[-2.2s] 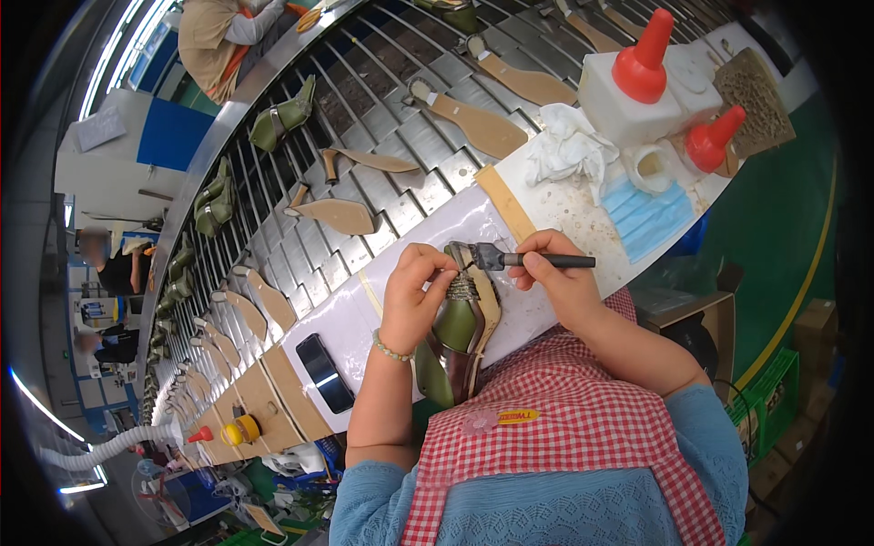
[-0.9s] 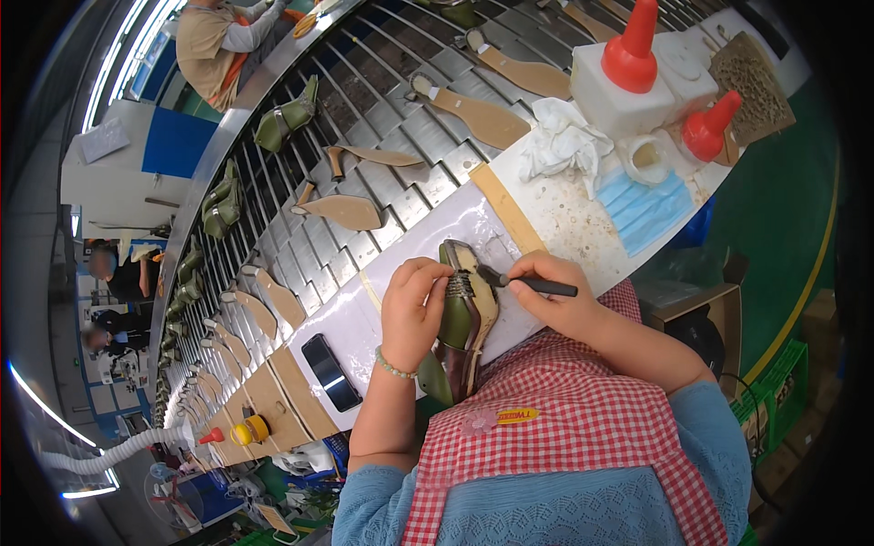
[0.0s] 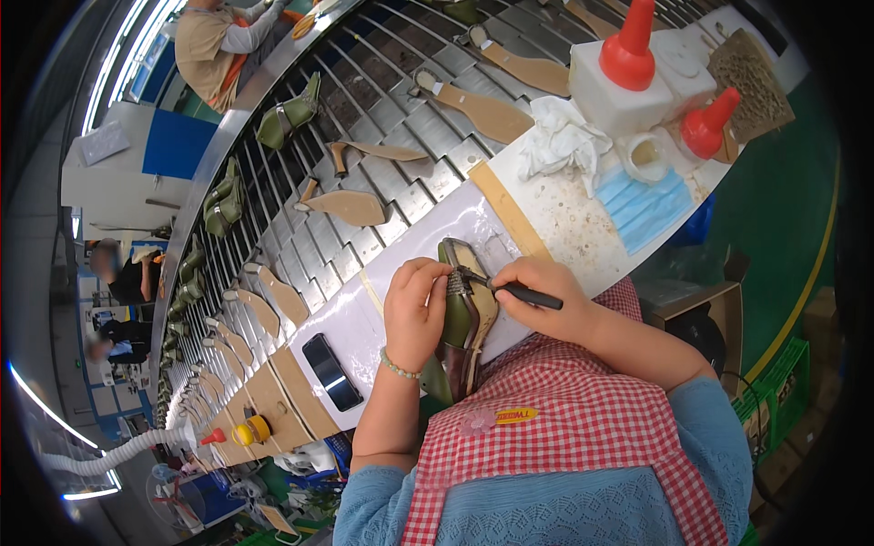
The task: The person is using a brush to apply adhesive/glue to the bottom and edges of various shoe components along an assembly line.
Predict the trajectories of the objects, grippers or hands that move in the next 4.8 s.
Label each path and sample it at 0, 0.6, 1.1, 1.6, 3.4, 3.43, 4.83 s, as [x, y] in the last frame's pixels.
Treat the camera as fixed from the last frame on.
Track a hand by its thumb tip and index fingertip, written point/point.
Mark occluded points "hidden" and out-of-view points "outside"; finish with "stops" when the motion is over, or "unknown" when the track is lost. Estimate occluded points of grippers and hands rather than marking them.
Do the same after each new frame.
black-handled glue brush: [512, 289] [520, 283] [692, 179] [655, 161] [565, 371] [565, 375] [552, 322]
olive green shoe on a last: [460, 321] [450, 325] [445, 321] [436, 314] [476, 332] [476, 332] [417, 376]
left hand: [442, 280]/[445, 269] [420, 287]/[407, 262] [452, 332]/[440, 312] [416, 317]/[436, 281] [468, 322]/[487, 288] [467, 322]/[487, 288] [467, 375]/[414, 327]
right hand: [505, 296]/[503, 282] [513, 294]/[510, 280] [684, 185]/[690, 173] [654, 172]/[657, 156] [549, 380]/[554, 363] [547, 383]/[552, 367] [537, 325]/[539, 308]

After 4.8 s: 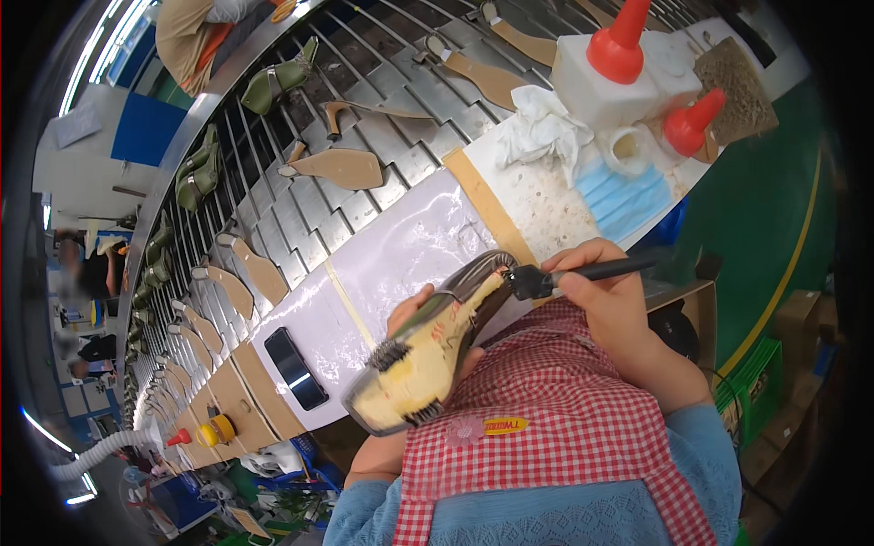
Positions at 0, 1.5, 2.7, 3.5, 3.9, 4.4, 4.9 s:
black-handled glue brush: [580, 274] [592, 268] [503, 288] [586, 287] [586, 251] [544, 174] [509, 166]
olive green shoe on a last: [429, 344] [387, 309] [420, 324] [405, 303] [293, 78] [356, 19] [369, 21]
olive green shoe on a last: [277, 81] [277, 81] [277, 81] [277, 81] [277, 81] [277, 81] [290, 66]
left hand: [480, 345]/[423, 290] [411, 340]/[379, 271] [393, 348]/[452, 280] [372, 309]/[423, 257] [279, 79]/[294, 61] [346, 29]/[343, 16] [290, 93]/[278, 67]
right hand: [566, 278]/[565, 261] [572, 279]/[580, 256] [463, 377]/[480, 260] [546, 318]/[567, 290] [550, 302]/[567, 269] [511, 228]/[516, 194] [496, 197]/[489, 177]

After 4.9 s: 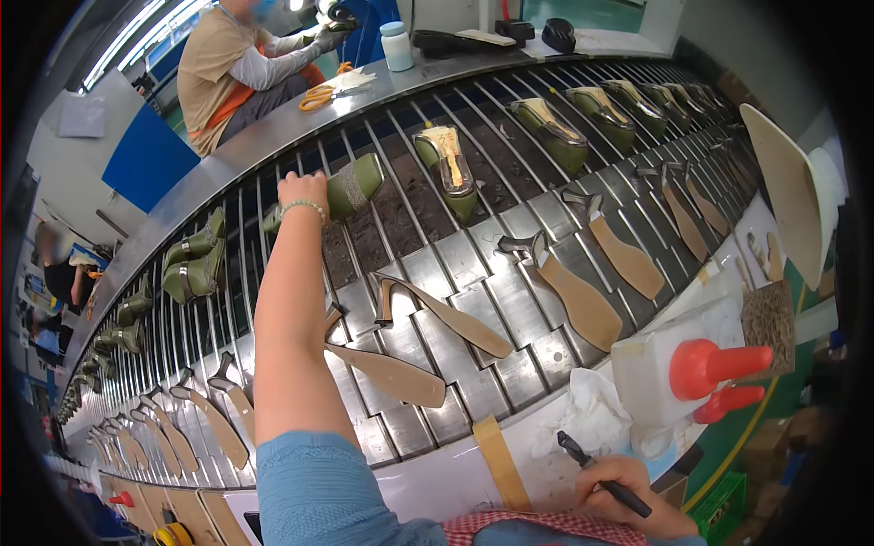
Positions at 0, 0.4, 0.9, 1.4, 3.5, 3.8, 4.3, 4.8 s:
black-handled glue brush: [601, 475] [658, 505] [684, 444] [662, 431] outside outside outside outside
olive green shoe on a last: [335, 192] [253, 267] outside outside outside outside outside outside
left hand: [322, 220]/[314, 176] [288, 275]/[258, 241] [317, 520]/[301, 472] outside/[379, 507] outside/[427, 519] outside/[472, 539] outside outside
right hand: [584, 504]/[579, 480] [634, 514]/[647, 489] [674, 452]/[686, 437] [657, 442]/[665, 427] outside outside outside outside

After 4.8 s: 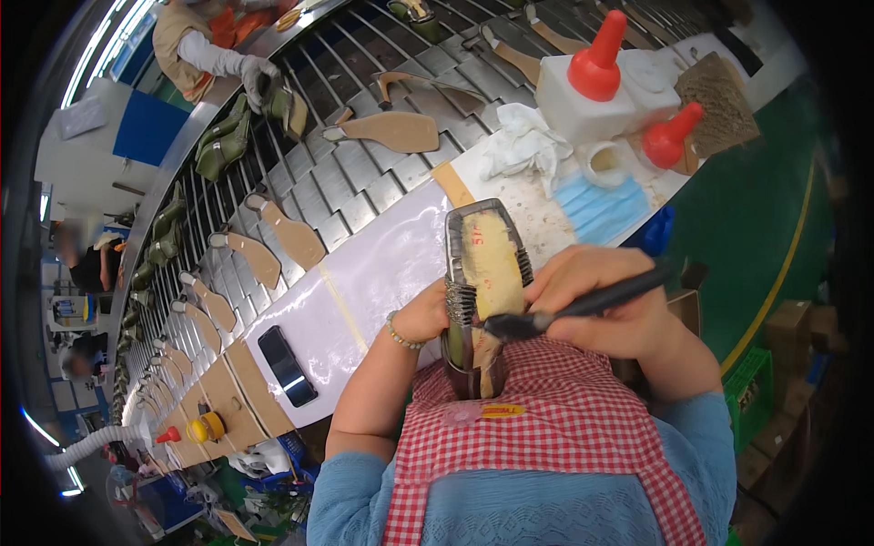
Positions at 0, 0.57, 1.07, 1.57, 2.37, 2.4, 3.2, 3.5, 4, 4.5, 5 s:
black-handled glue brush: [574, 308] [622, 162] [643, 169] [650, 176] [532, 356] [532, 360] [557, 315] [529, 280] [476, 285] [465, 313] [474, 283]
olive green shoe on a last: [482, 293] [431, 300] [414, 290] [437, 284] [467, 303] [467, 303] [404, 285] [385, 334] [404, 347] [404, 351] [382, 347]
left hand: [475, 310]/[492, 280] [391, 300]/[433, 273] [356, 302]/[419, 252] [365, 273]/[449, 247] [405, 280]/[482, 275] [404, 280]/[483, 276] [377, 310]/[407, 252] [401, 326]/[365, 301] [416, 337]/[382, 332] [416, 340]/[380, 336] [404, 343]/[355, 322]
right hand: [561, 325]/[562, 299] [616, 171]/[623, 158] [632, 173]/[636, 166] [669, 178]/[654, 177] [507, 372]/[509, 354] [507, 377]/[508, 359] [544, 340]/[546, 313] [515, 292]/[516, 268] [458, 299]/[459, 286] [450, 325]/[453, 313] [457, 293]/[460, 278]

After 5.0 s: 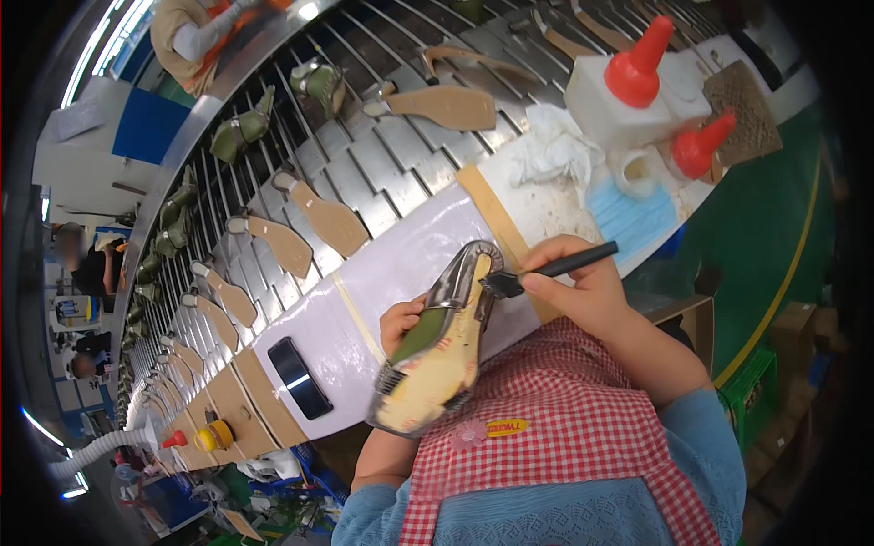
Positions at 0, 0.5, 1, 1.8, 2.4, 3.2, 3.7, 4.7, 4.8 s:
black-handled glue brush: [549, 269] [613, 245] [598, 187] [612, 203] [665, 171] [667, 187] [676, 197] [555, 368] [542, 402]
olive green shoe on a last: [437, 341] [361, 133] [386, 3] [417, 16] stops
olive green shoe on a last: [318, 86] [318, 86] [318, 86] [315, 82] [368, 299] [375, 269] [446, 329] [470, 342] [466, 343]
left hand: [462, 336]/[412, 313] [296, 127]/[340, 98] [395, 13]/outside [299, 93]/[280, 79] [305, 224]/[320, 231] [416, 276]/[369, 249] [504, 340]/[427, 275] [493, 341]/[439, 300] [494, 352]/[436, 300]
right hand: [531, 279]/[535, 264] [593, 259]/[596, 244] [589, 206]/[585, 190] [604, 218]/[599, 202] [657, 180]/[667, 165] [661, 187]/[661, 180] [694, 192]/[681, 196] [520, 396]/[526, 377] [516, 402]/[523, 386]

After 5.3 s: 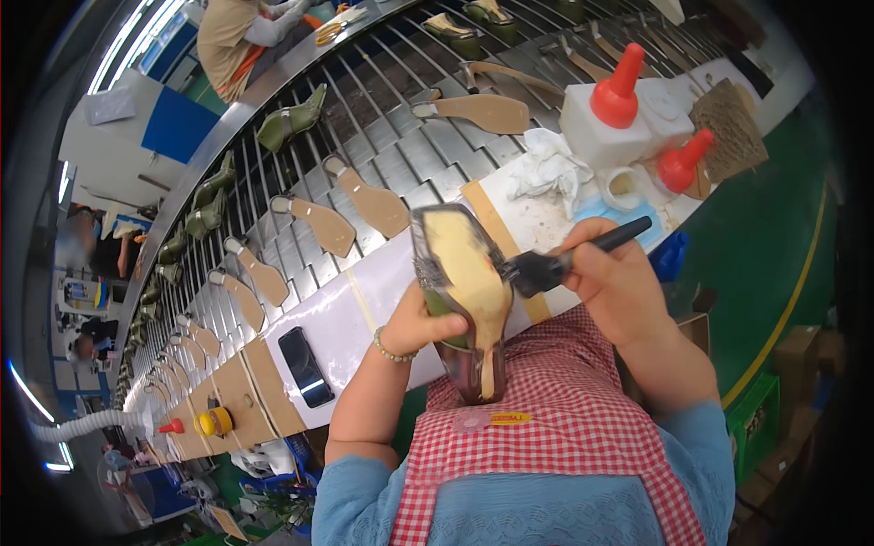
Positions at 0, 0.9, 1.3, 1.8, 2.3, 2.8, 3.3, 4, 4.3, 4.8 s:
black-handled glue brush: [576, 254] [571, 307] [660, 194] [654, 194] [641, 199] [636, 201] [560, 349] [546, 381] [546, 383] [550, 308]
olive green shoe on a last: [463, 298] [492, 315] [465, 317] [447, 314] [445, 313] [434, 310] [462, 318] [463, 329] [461, 328] [408, 350]
left hand: [454, 313]/[467, 260] [495, 360]/[515, 298] [460, 354]/[472, 302] [442, 342]/[451, 296] [436, 336]/[445, 292] [411, 312]/[431, 282] [452, 300]/[468, 278] [457, 318]/[469, 289] [451, 314]/[464, 286] [447, 364]/[412, 313]
right hand: [578, 253]/[570, 238] [547, 320]/[550, 302] [645, 200]/[656, 190] [644, 198]/[650, 190] [635, 201]/[641, 192] [652, 196]/[644, 206] [547, 365]/[545, 343] [522, 391]/[528, 376] [527, 404]/[530, 388] [535, 314]/[536, 297]

